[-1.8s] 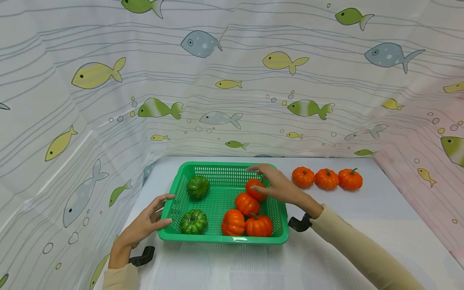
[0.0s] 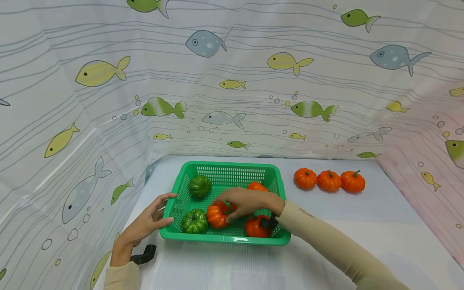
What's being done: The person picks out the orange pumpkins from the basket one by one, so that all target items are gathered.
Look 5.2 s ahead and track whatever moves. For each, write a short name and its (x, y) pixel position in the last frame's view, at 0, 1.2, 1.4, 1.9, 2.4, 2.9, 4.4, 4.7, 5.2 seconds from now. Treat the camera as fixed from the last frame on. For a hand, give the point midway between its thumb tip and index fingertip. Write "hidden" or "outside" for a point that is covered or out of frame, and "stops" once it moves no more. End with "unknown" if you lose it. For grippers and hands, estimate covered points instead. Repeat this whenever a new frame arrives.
small orange pumpkin: (218, 215) (220, 210) (221, 205) (226, 201) (236, 195) (252, 191) (297, 190) (303, 193) (311, 198)
right hand: (214, 215) (211, 214) (213, 209) (218, 203) (228, 197) (244, 192) (293, 190) (299, 192) (306, 197)

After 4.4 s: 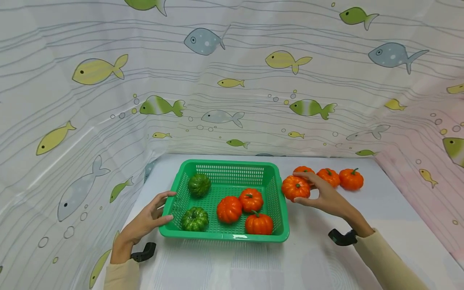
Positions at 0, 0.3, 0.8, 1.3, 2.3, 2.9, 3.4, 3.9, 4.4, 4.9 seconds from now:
small orange pumpkin: (296, 188) (302, 191) (309, 196) stops
right hand: (291, 188) (297, 190) (304, 195) (308, 195) (304, 176) (280, 171) (256, 178) (234, 190) (224, 209) (222, 210)

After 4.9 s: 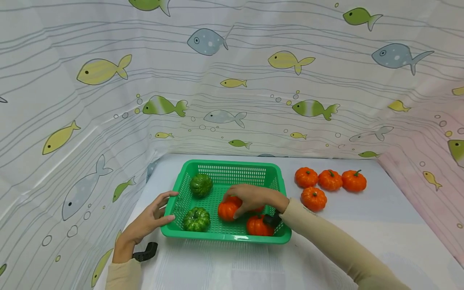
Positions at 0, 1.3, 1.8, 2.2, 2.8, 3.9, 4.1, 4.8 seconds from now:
orange pumpkin: (230, 209) (233, 198) (232, 193) (233, 189) (240, 184) (271, 181) (278, 181) (294, 185)
right hand: (224, 211) (225, 201) (223, 196) (223, 193) (232, 187) (264, 180) (271, 181) (289, 183)

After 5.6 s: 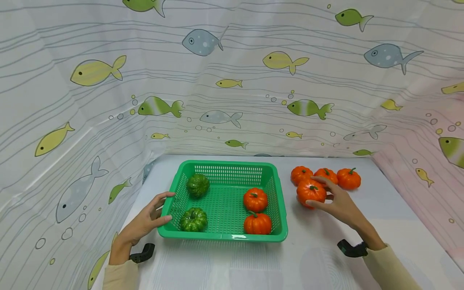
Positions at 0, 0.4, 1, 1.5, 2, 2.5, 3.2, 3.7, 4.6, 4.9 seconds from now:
orange pumpkin: (311, 193) (326, 200) (336, 199) stops
right hand: (308, 190) (322, 197) (333, 197) (334, 196) (334, 195) (336, 183) (308, 169) (281, 167) (244, 184) (243, 195)

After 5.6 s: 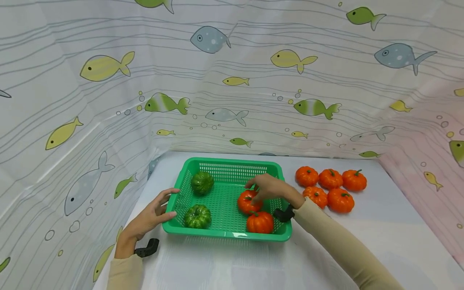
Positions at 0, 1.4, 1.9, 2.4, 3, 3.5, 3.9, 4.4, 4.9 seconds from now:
orange pumpkin: (250, 202) (241, 199) (238, 199) (238, 191) (246, 185) (258, 181) (272, 183) (293, 182) (314, 185)
right hand: (244, 198) (233, 199) (232, 201) (232, 192) (240, 186) (253, 181) (266, 182) (289, 181) (312, 184)

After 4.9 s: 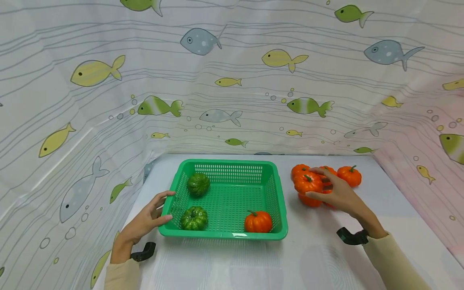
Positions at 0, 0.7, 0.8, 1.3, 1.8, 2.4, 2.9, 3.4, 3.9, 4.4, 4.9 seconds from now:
orange pumpkin: (308, 183) (340, 190) (344, 190) (362, 190) (365, 194) (362, 196) stops
right hand: (306, 181) (339, 187) (344, 187) (361, 186) (366, 192) unknown

